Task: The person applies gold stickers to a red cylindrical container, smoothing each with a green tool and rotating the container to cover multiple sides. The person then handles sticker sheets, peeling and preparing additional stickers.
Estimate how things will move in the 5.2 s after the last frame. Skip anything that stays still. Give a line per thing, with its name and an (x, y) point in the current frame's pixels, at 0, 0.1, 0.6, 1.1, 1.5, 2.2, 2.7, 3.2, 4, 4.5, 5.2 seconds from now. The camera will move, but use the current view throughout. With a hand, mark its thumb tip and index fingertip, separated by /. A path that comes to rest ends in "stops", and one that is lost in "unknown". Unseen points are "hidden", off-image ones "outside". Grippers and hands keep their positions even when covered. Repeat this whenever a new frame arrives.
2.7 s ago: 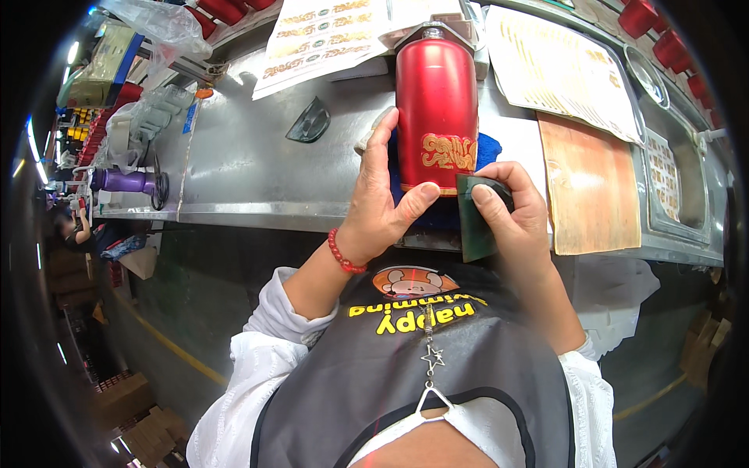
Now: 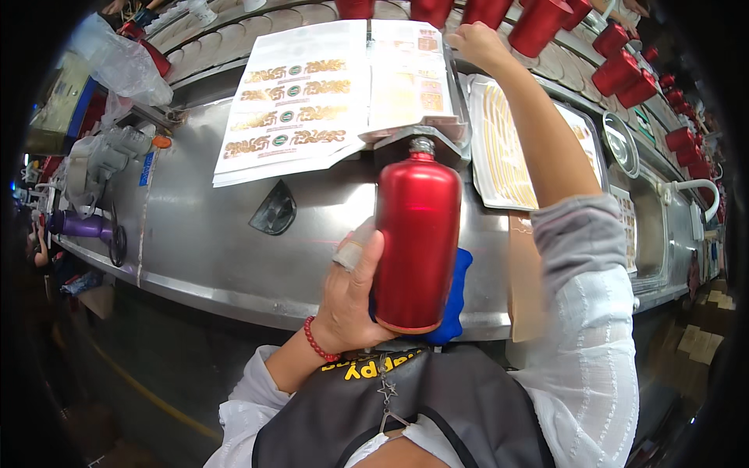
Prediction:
dark green squeegee: hidden hidden hidden hidden (489, 109) (502, 215) (545, 214) (587, 212) (518, 226) (476, 234) (470, 231)
small gold character sticker: hidden hidden (434, 39) (421, 38) (431, 81) (459, 152) (492, 189) (519, 223) (425, 236) (420, 230) (420, 227)
left hand: (413, 312)/(372, 228) (415, 316)/(377, 232) (418, 319)/(383, 234) (362, 259)/(315, 167) (400, 70)/(402, 68) (432, 167)/(440, 163) (407, 339)/(367, 247) (403, 323)/(367, 241) (420, 238)/(374, 169) (412, 226)/(373, 164) (416, 225)/(374, 162)
right hand: (454, 44)/(457, 42) (425, 44)/(441, 42) (431, 42)/(446, 42) (433, 37)/(436, 33) (446, 115)/(441, 78) (480, 175)/(468, 144) (572, 158)/(579, 159) (537, 216)/(552, 212) (450, 239)/(450, 212) (428, 262)/(431, 210) (429, 264)/(430, 214)

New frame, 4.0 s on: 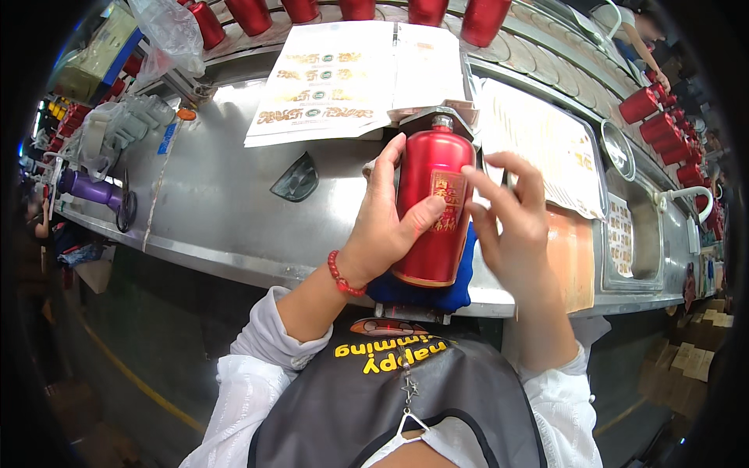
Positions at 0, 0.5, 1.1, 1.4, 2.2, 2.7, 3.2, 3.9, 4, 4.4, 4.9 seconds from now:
dark green squeegee: (527, 191) (491, 198) (485, 198) (487, 200) (512, 228) (456, 268) (453, 265) (453, 269) (453, 268) (462, 183) (466, 223)
small gold character sticker: (446, 199) (441, 194) (441, 193) (441, 195) (443, 191) (443, 188) (443, 184) (443, 188) (442, 187) (441, 192) (443, 194)
left hand: (441, 201)/(402, 142) (434, 190)/(402, 139) (438, 190)/(403, 137) (436, 189)/(403, 137) (435, 194)/(404, 138) (435, 191)/(405, 139) (436, 192)/(406, 135) (435, 193)/(405, 138) (435, 192)/(406, 138) (435, 195)/(405, 140) (432, 172)/(416, 138)
right hand: (468, 202)/(471, 174) (448, 221)/(453, 175) (447, 227)/(452, 179) (448, 228)/(453, 179) (500, 229)/(510, 182) (467, 246)/(464, 224) (468, 245)/(467, 226) (467, 251)/(467, 229) (466, 250)/(467, 229) (464, 178)/(474, 162) (465, 226)/(473, 209)

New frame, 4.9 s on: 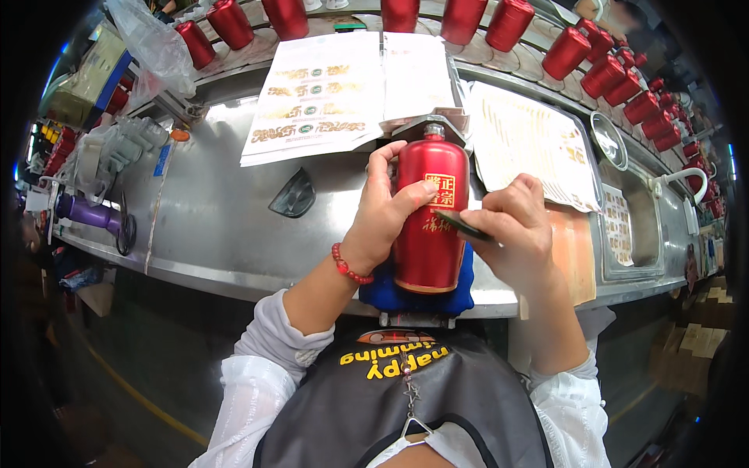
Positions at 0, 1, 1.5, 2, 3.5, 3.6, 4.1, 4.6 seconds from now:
red cylindrical bottle: (431, 213) (435, 211) (430, 210) (428, 209) (315, 463) (316, 464) (324, 462) hidden
dark green squeegee: (463, 227) (442, 191) (453, 270) (462, 277) hidden hidden hidden hidden
small gold character sticker: (439, 200) (446, 214) (444, 198) (441, 195) hidden hidden hidden hidden
left hand: (427, 180)/(409, 147) (422, 284)/(397, 214) (419, 308)/(407, 233) (413, 124)/(428, 134) (308, 467)/outside outside outside (267, 367)/(251, 370)
right hand: (463, 230)/(470, 213) (441, 204)/(440, 187) (456, 254)/(451, 243) (464, 269)/(464, 254) (284, 168)/(279, 149) (287, 162)/(282, 142) (307, 167)/(299, 148) (369, 248)/(341, 238)

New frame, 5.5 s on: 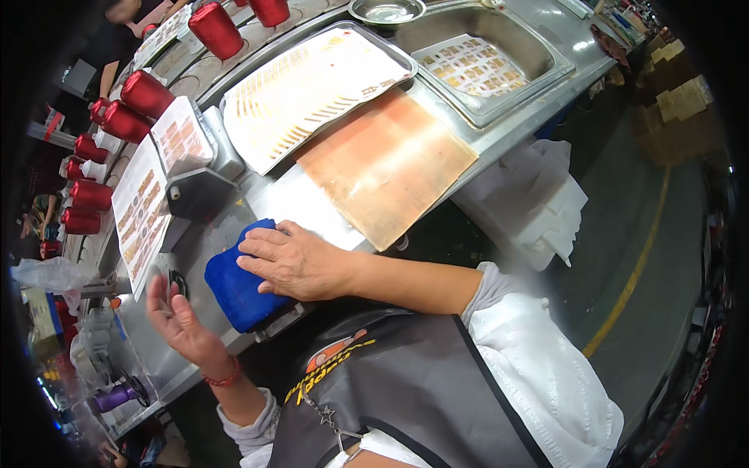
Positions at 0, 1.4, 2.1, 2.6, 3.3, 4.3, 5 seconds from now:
gold-striped sticker sheet: (310, 91) (310, 91) (300, 94) (306, 89) (341, 98) (437, 166) (432, 169)
rectangular metal tray: (318, 103) (318, 103) (318, 103) (318, 103) (318, 103) (318, 103) (313, 85)
left hand: (177, 294)/(158, 273) (235, 152)/(237, 149) (245, 152)/(252, 149) (282, 163)/(246, 140) (298, 155)/(303, 146) (391, 210)/(389, 200) (294, 138)/(296, 129)
right hand: (264, 290)/(244, 260) (403, 42)/(403, 48) (389, 61)/(377, 58) (398, 73)/(386, 54) (437, 105)/(426, 79) (521, 229)/(523, 199) (520, 227)/(510, 195)

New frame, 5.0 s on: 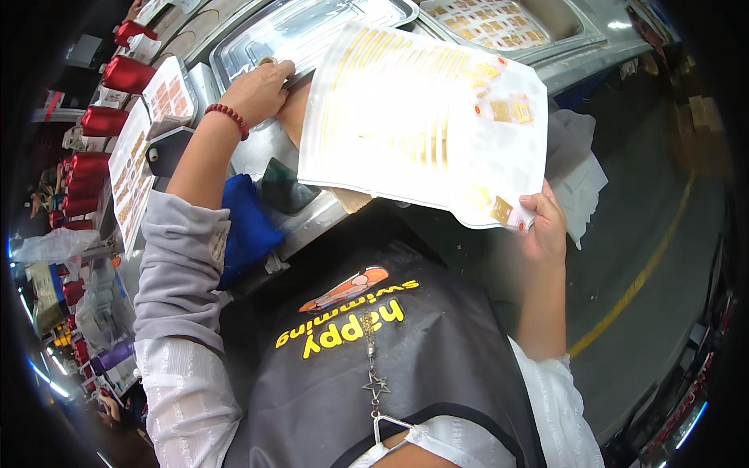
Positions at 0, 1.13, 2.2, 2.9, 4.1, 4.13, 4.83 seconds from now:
gold-striped sticker sheet: (427, 123) (429, 131) (464, 94) (462, 141) stops
sticker sheet with gold characters and red dots: (486, 22) (486, 22) (486, 22) (486, 22) (475, 51) (475, 50) (487, 36)
left hand: (280, 88)/(283, 78) (289, 80)/(285, 79) (353, 92)/(361, 69) outside (436, 62)/(411, 64) (437, 60)/(409, 61) (455, 28)/(438, 18)
right hand: (524, 199)/(517, 161) (511, 232)/(516, 195) (582, 161)/(566, 118) (556, 24)/(549, 21) (526, 50)/(520, 53) (526, 48)/(517, 50) (526, 35)/(522, 32)

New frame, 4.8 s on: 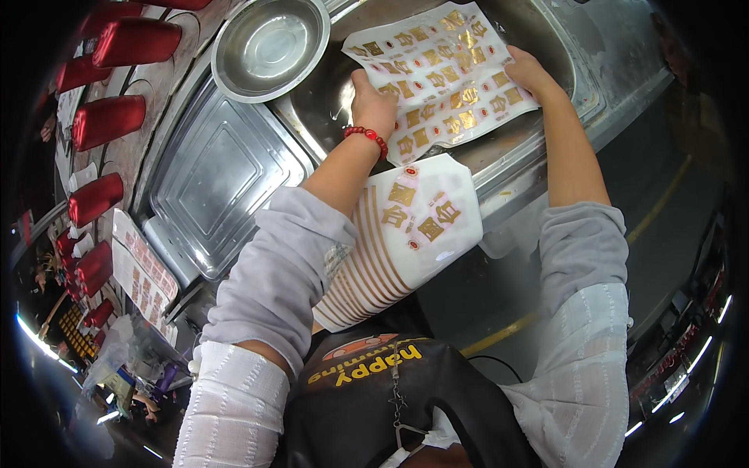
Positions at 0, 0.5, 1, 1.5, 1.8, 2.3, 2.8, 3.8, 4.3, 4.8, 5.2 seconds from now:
sticker sheet with gold characters and red dots: (442, 80) (453, 75) (465, 62) (484, 62) (451, 94) (214, 192) (249, 188) (258, 180) stops
left hand: (392, 96)/(371, 77) (398, 89)/(389, 65) (402, 76)/(399, 46) (411, 34)/(400, 7) (339, 107)/(327, 52) (179, 259)/(162, 236) (221, 185)/(227, 153) (216, 148)/(223, 119) (217, 151)/(226, 123) (184, 182)/(175, 166) (182, 174)/(173, 164)
right hand: (501, 61)/(498, 49) (508, 63)/(507, 48) (520, 59)/(518, 41) (555, 66)/(543, 42) (562, 100)/(552, 70) (293, 153)/(279, 130) (282, 149)/(256, 135) (261, 104)/(251, 87) (265, 125)/(242, 107) (313, 152)/(312, 122) (334, 168)/(341, 133)

